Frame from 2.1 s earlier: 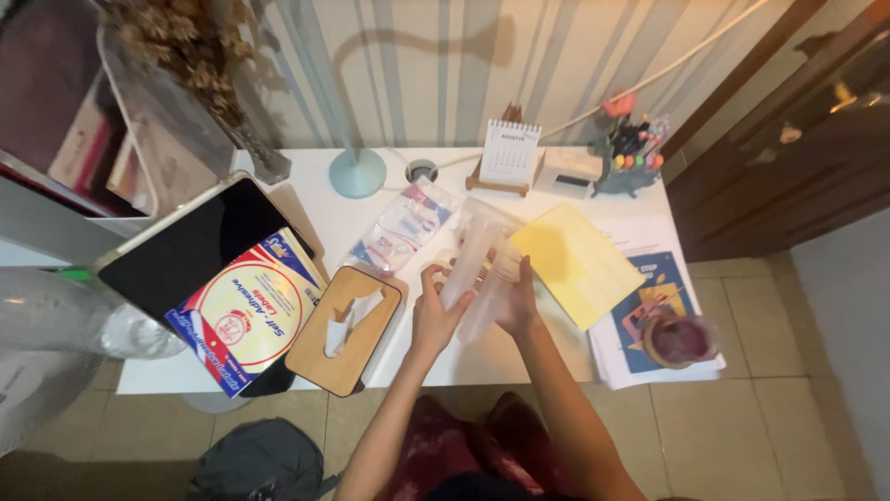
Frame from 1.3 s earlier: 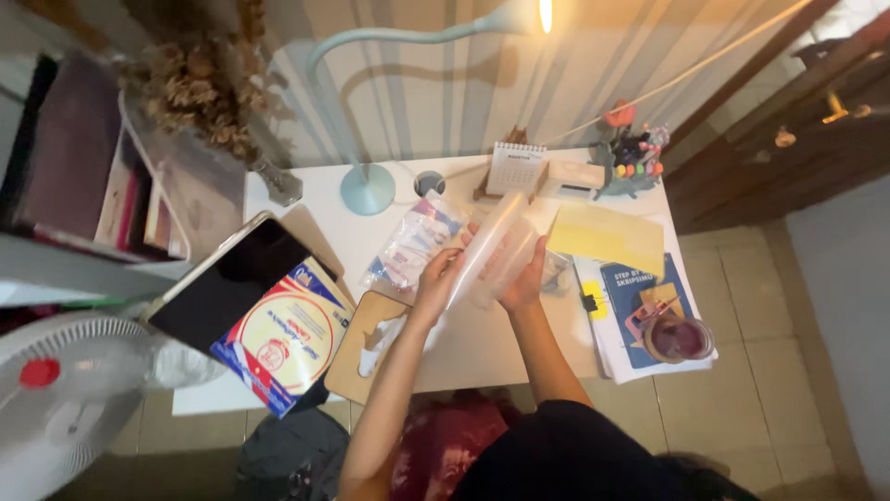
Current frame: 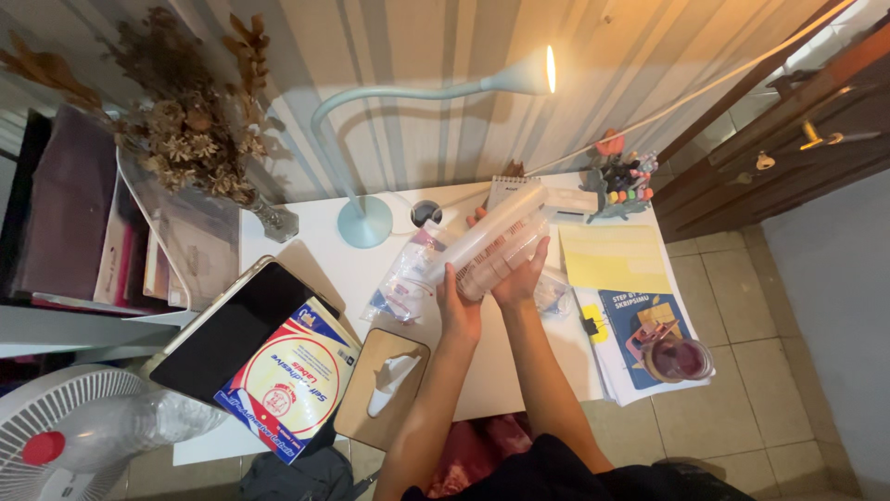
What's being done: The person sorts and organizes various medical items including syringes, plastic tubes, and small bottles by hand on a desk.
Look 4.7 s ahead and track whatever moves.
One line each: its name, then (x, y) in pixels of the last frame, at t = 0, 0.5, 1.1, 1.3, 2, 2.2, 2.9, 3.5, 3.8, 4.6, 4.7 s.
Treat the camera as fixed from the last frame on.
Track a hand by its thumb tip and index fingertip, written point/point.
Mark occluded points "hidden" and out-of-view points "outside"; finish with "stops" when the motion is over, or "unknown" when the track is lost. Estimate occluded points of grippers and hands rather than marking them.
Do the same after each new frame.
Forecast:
long translucent plastic box: (494, 244) (478, 245) (496, 313) (499, 336) (482, 346) stops
clear plastic bag with blue and pink printed insert: (407, 276) (407, 276) (407, 276) (407, 276) (407, 276) (407, 276) (407, 276) (407, 279) (424, 233) (475, 316) (481, 327)
left hand: (445, 267)/(460, 250) (451, 264)/(437, 248) (479, 328)/(466, 314) (478, 353)/(479, 348) (475, 372)/(477, 370) (478, 370)/(470, 369) (486, 377)/(458, 373) (372, 328)/(362, 318) (386, 307)/(371, 293) (417, 349)/(416, 351) (424, 365)/(417, 363)
right hand: (551, 237)/(505, 206) (522, 240)/(486, 206) (537, 315)/(511, 287) (548, 336)/(520, 321) (528, 342)/(512, 340) (526, 344)/(517, 347) (518, 347)/(544, 315) (444, 238)/(445, 230) (466, 221)/(465, 223) (555, 332)/(553, 327) (565, 347)/(565, 340)

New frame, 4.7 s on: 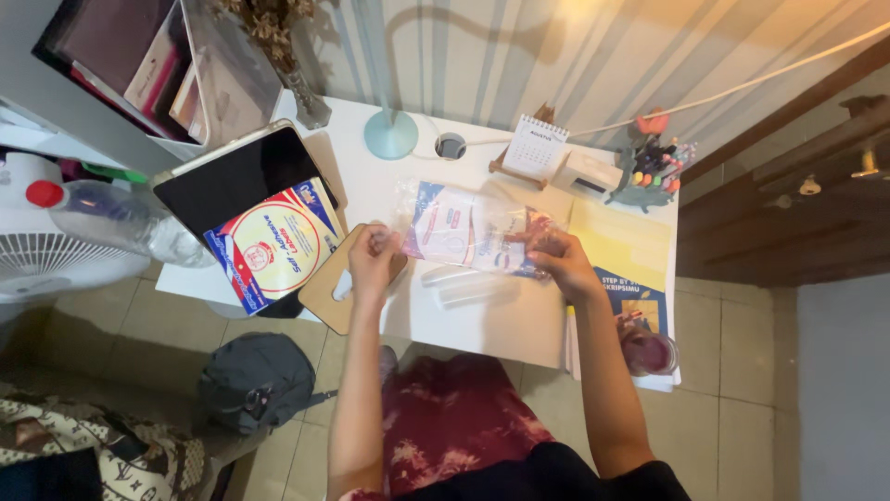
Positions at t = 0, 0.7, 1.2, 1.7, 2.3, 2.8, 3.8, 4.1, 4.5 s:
long translucent plastic box: (471, 284) (471, 284) (476, 281) (483, 287) (483, 291) (484, 294) (485, 303) stops
clear plastic bag with blue and pink printed insert: (463, 230) (396, 314) (383, 361) (380, 354) (376, 354) (390, 347) (403, 363) stops
left hand: (396, 237)/(391, 234) (466, 347)/(468, 272) (424, 377)/(398, 323) (419, 355)/(399, 312) (409, 347)/(402, 307) (430, 347)/(421, 295) (427, 304)/(440, 290) (432, 308)/(440, 297) (440, 301)/(442, 297)
right hand: (531, 257)/(533, 253) (493, 311)/(488, 311) (467, 310)/(462, 269) (475, 327)/(447, 279) (479, 329)/(443, 290) (483, 335)/(449, 293) (453, 336)/(463, 329) (460, 341)/(465, 332) (469, 334)/(471, 332)

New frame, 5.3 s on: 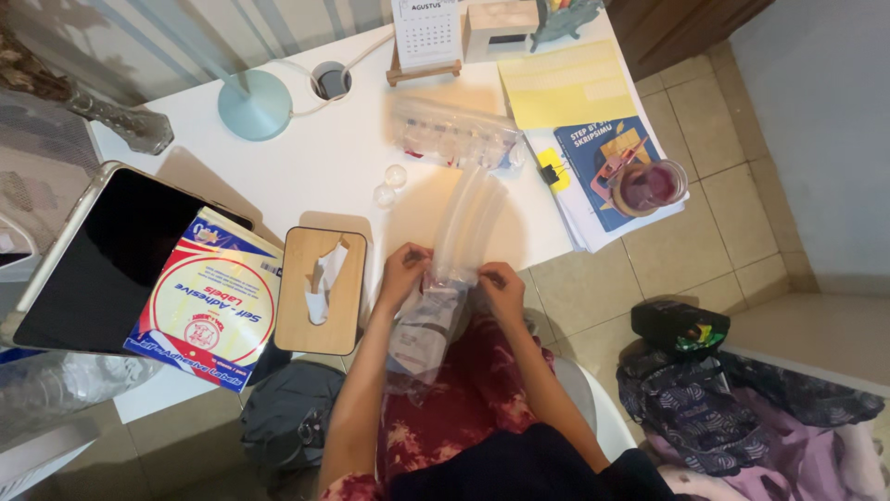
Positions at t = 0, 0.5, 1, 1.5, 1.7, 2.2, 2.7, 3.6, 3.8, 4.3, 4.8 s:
clear plastic bag with blue and pink printed insert: (424, 331) (432, 330) (434, 329) (437, 328) (438, 327) (446, 326) (446, 327) (447, 319) (448, 317) (454, 321) (457, 317)
left hand: (429, 263)/(427, 259) (433, 261)/(430, 257) (432, 250)/(433, 247) (434, 247)/(434, 247) (435, 248)/(434, 247) (434, 248)/(433, 247) (435, 246)/(432, 248) (444, 242)/(456, 242) (442, 241)/(454, 242) (443, 241)/(458, 240) (445, 238)/(463, 240)
right hand: (480, 278)/(482, 272) (486, 275)/(488, 269) (487, 267)/(490, 261) (485, 266)/(490, 263) (489, 261)/(495, 259) (492, 254)/(495, 253) (491, 252)/(493, 250) (498, 271)/(500, 259) (495, 265)/(498, 259) (502, 257)/(505, 252) (503, 254)/(506, 249)

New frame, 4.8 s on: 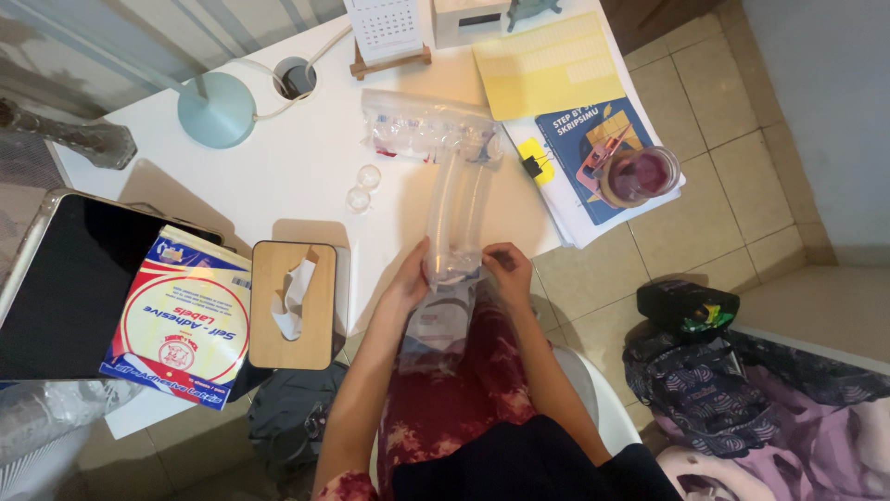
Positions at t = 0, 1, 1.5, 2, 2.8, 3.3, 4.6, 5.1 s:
clear plastic bag with blue and pink printed insert: (439, 323) (423, 322) (405, 334) (411, 331) (408, 329) (409, 327) (418, 316) (428, 312)
left hand: (425, 240)/(445, 242) (425, 236)/(415, 225) (478, 283)/(418, 249) (474, 272)/(416, 245) (464, 275)/(410, 247) (467, 271)/(407, 245) (431, 241)/(428, 236) (430, 234)/(423, 234)
right hand: (484, 256)/(488, 251) (470, 268)/(472, 263) (488, 260)/(451, 227) (483, 258)/(430, 228) (453, 269)/(449, 264) (453, 266)/(450, 258) (483, 262)/(483, 253) (481, 263)/(484, 257)

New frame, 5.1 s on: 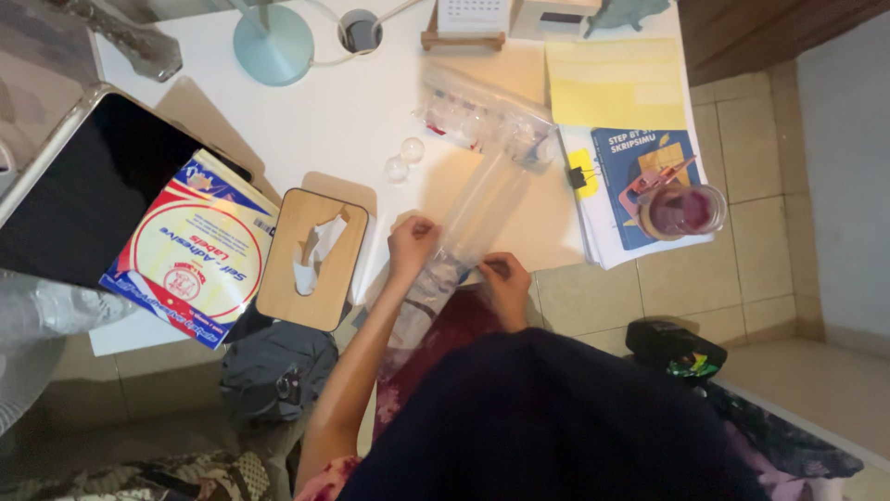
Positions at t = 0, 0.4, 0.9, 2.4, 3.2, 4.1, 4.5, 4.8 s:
long translucent plastic box: (478, 212) (483, 209) (484, 202) (485, 205) (482, 204) (535, 212) (519, 213) (514, 216)
clear plastic bag with blue and pink printed insert: (420, 303) (424, 304) (434, 293) (455, 268) (448, 259) (421, 186) stops
left hand: (437, 226)/(430, 225) (444, 233)/(430, 224) (450, 225)/(447, 226) (464, 201)/(481, 211) (462, 204)/(471, 215) (546, 163)/(526, 175) (484, 169)/(484, 163) (486, 215)/(471, 196)
right hand: (482, 266)/(487, 260) (485, 260)/(486, 257) (492, 250)/(494, 245) (503, 240)/(505, 234) (501, 171)/(512, 157) (577, 194)/(582, 191) (553, 203)/(566, 197) (553, 207)/(578, 196)

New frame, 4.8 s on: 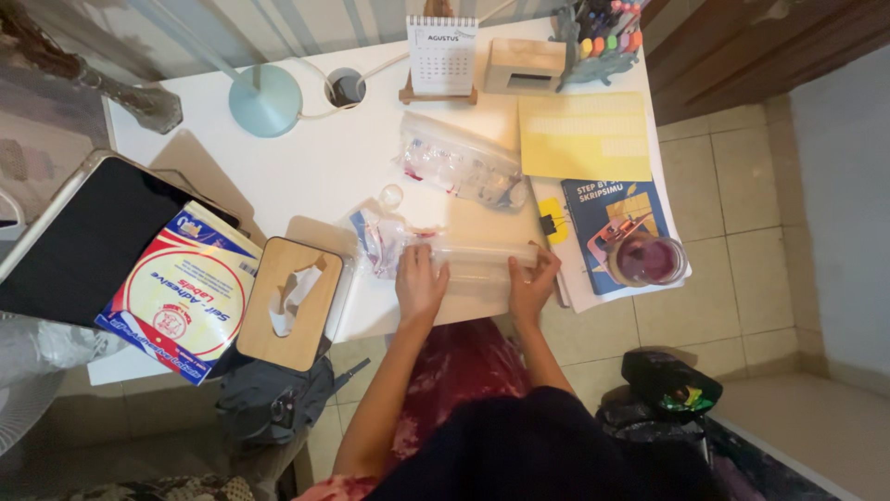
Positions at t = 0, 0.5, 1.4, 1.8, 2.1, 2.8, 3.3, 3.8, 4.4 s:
clear plastic bag with blue and pink printed insert: (385, 239) (387, 246) (395, 243) (391, 243) (389, 242) (367, 226) (376, 222) stops
left hand: (444, 266)/(429, 249) (442, 280)/(429, 274) (438, 282)/(435, 278) (445, 282)/(442, 279) (424, 288)/(409, 287) (441, 273)/(424, 270) (452, 273)/(432, 274) (456, 278)/(438, 272) (445, 288)/(434, 286)
right hand: (512, 259)/(538, 248) (480, 290)/(489, 248) (459, 292)/(441, 254) (452, 288)/(440, 254) (453, 276)/(443, 236) (443, 232)/(441, 229) (455, 232)/(448, 231) (467, 280)/(442, 226) (461, 289)/(452, 252)

